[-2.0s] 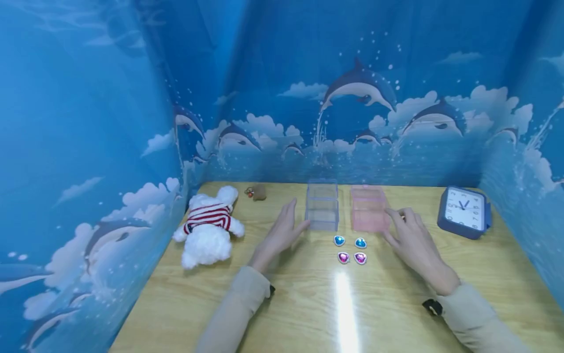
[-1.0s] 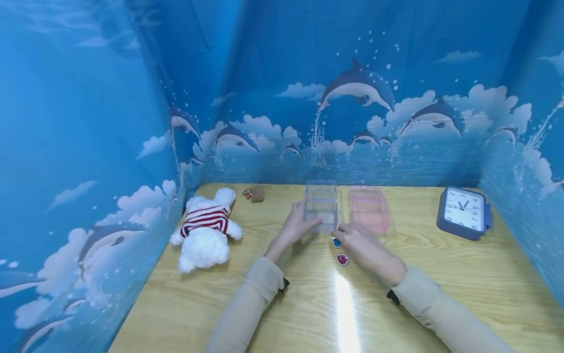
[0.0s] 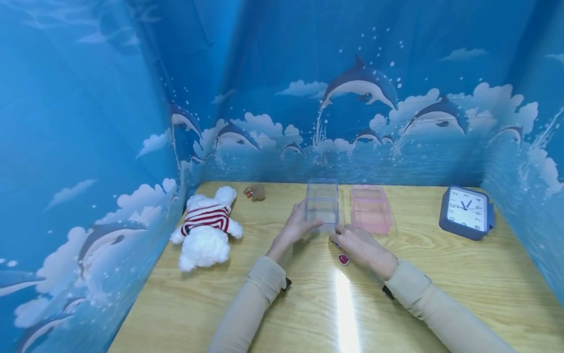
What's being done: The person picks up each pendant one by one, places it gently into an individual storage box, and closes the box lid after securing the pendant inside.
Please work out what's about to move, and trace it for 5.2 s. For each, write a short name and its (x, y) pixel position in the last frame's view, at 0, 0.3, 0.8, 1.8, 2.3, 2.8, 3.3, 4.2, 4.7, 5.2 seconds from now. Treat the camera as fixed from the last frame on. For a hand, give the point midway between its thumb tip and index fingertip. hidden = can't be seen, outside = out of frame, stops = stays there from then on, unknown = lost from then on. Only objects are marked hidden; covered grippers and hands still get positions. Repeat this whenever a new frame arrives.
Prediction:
blue gem pendant: (337, 243) (336, 244) (339, 229) (329, 210) (321, 208) (316, 210) (313, 221) stops
right hand: (338, 244) (335, 245) (335, 231) (325, 211) (317, 211) (313, 213) (314, 210) (348, 225) (358, 243) (360, 248)

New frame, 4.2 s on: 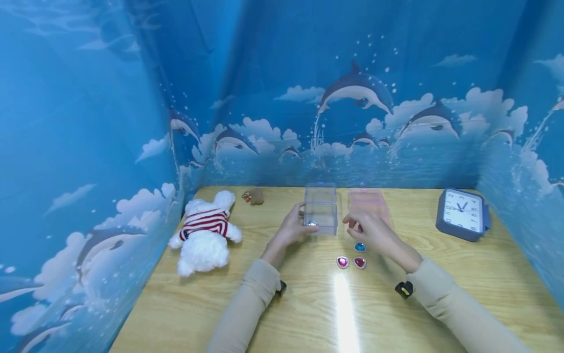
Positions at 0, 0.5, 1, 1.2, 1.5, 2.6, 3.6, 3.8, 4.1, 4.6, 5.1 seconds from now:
blue gem pendant: (360, 247) (360, 247) (359, 247) (359, 246) (354, 242) (328, 209) (318, 211) (318, 212) (318, 217) stops
right hand: (346, 227) (356, 245) (358, 250) (358, 250) (351, 246) (325, 212) (316, 214) (316, 216) (317, 216) (320, 205) (346, 199)

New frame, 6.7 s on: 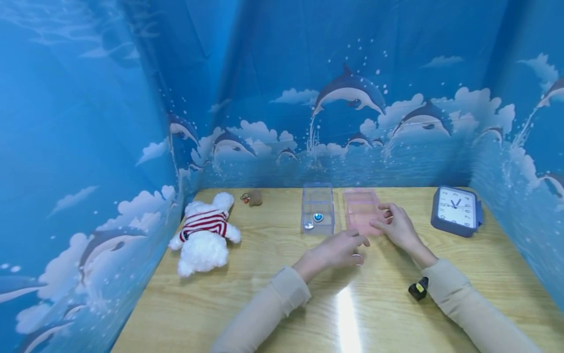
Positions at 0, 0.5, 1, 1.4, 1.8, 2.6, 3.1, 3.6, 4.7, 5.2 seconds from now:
pink gem pendant: (357, 261) (358, 261) (359, 259) (361, 239) (361, 220) (360, 210) (359, 212) (357, 215) stops
left hand: (366, 255) (362, 264) (364, 261) (366, 241) (369, 223) (365, 213) (362, 212) (360, 212) (354, 229) (351, 251)

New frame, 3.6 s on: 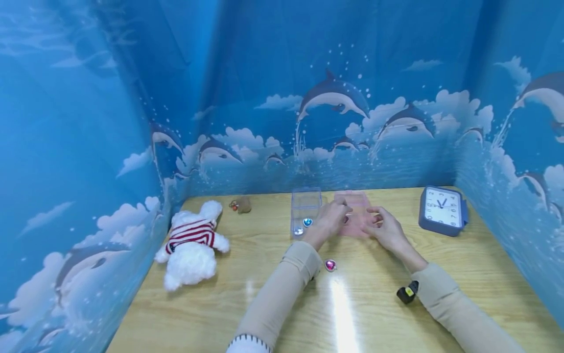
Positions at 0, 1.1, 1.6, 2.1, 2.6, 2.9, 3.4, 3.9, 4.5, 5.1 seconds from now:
pink gem pendant: (330, 265) (330, 265) (330, 265) (330, 264) (331, 264) (337, 259) (348, 239) (354, 221) (356, 217) (356, 222)
left hand: (348, 215) (342, 233) (340, 255) (336, 268) (336, 268) (343, 262) (352, 243) (358, 223) stops

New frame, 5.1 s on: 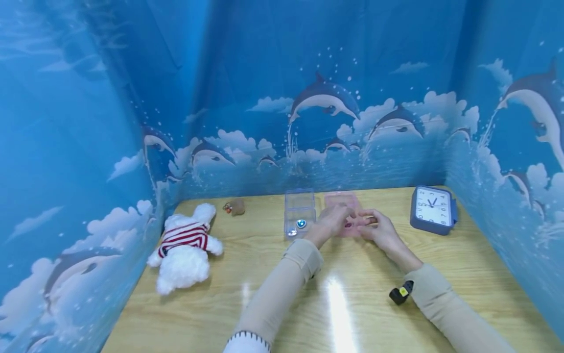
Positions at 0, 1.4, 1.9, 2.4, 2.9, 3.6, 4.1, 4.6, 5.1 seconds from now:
left hand: (350, 220) (330, 192) (330, 188) (332, 197) (334, 207) (335, 214) (340, 208) (294, 187) (282, 197)
right hand: (358, 221) (362, 190) (364, 188) (362, 195) (361, 204) (360, 209) (365, 206) (332, 187) (314, 193)

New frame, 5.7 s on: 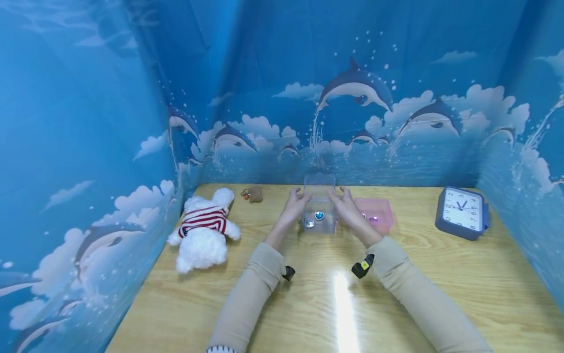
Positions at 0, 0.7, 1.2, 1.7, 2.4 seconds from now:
left hand: (304, 189) (303, 189) (303, 195) (303, 199) (306, 202)
right hand: (337, 187) (334, 186) (330, 194) (330, 200) (330, 203)

